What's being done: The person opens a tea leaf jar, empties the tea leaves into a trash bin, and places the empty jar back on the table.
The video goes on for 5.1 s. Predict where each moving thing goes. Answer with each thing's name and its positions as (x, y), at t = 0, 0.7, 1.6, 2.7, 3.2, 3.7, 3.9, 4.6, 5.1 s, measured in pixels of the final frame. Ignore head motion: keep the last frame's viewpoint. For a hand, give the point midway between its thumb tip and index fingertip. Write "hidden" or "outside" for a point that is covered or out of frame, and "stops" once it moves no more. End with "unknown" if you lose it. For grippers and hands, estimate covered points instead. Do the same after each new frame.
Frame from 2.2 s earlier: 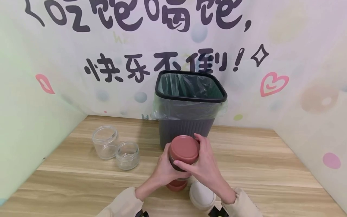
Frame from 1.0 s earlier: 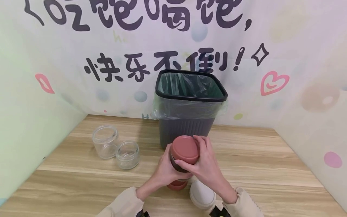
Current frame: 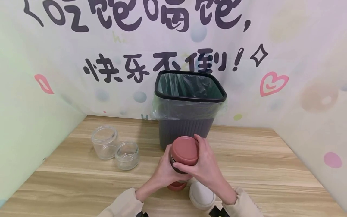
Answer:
large clear glass tea jar: (181, 168) (181, 168) (180, 161) (175, 156) (173, 154) (162, 147) (153, 139) (133, 100) (136, 77)
red round jar lid: (185, 150) (186, 151) (205, 148) (200, 164) (202, 166) stops
left hand: (186, 159) (186, 161) (182, 159) (176, 154) (175, 152) (164, 145) (156, 137) (136, 97) (136, 76)
right hand: (184, 149) (184, 149) (201, 147) (199, 165) (200, 154) (217, 130) (222, 121) (224, 93) (219, 95)

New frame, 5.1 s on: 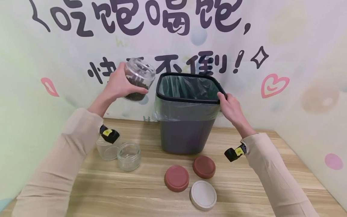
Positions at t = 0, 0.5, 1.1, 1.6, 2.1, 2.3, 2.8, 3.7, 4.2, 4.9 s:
large clear glass tea jar: (138, 79) (149, 69) (157, 67) (161, 67) (166, 66) (167, 66) (167, 65) (168, 61) stops
left hand: (138, 78) (150, 68) (159, 68) (163, 68) (168, 68) (169, 67) (172, 67) (170, 63) (172, 62) (174, 60)

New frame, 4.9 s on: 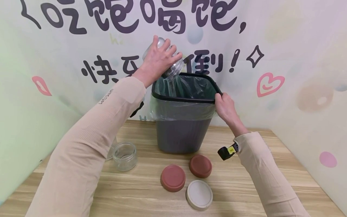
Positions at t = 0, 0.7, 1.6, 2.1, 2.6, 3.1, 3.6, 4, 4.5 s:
large clear glass tea jar: (165, 58) (165, 59) (167, 60) (168, 61) (169, 64) (170, 63) (173, 63) (174, 65) (173, 67)
left hand: (170, 58) (171, 58) (173, 58) (174, 60) (176, 64) (177, 63) (180, 64) (180, 69) (179, 69)

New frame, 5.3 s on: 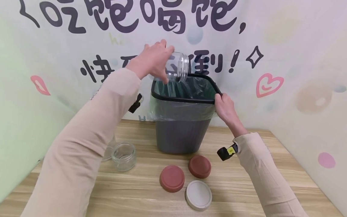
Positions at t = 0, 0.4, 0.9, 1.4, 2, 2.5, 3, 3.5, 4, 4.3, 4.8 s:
large clear glass tea jar: (170, 66) (168, 66) (168, 67) (174, 67) (173, 65) (174, 68) (173, 71) (173, 69) (172, 68) (168, 61) (156, 60)
left hand: (170, 67) (165, 68) (172, 61) (179, 67) (179, 66) (179, 68) (177, 71) (178, 65) (173, 64) (167, 62) (155, 60)

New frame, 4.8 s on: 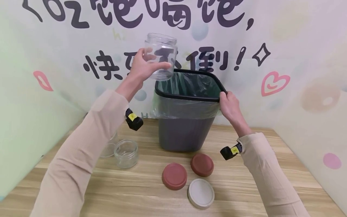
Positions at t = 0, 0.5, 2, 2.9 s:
large clear glass tea jar: (160, 57) (122, 75) (93, 165) hidden
left hand: (159, 56) (126, 75) (93, 164) unknown

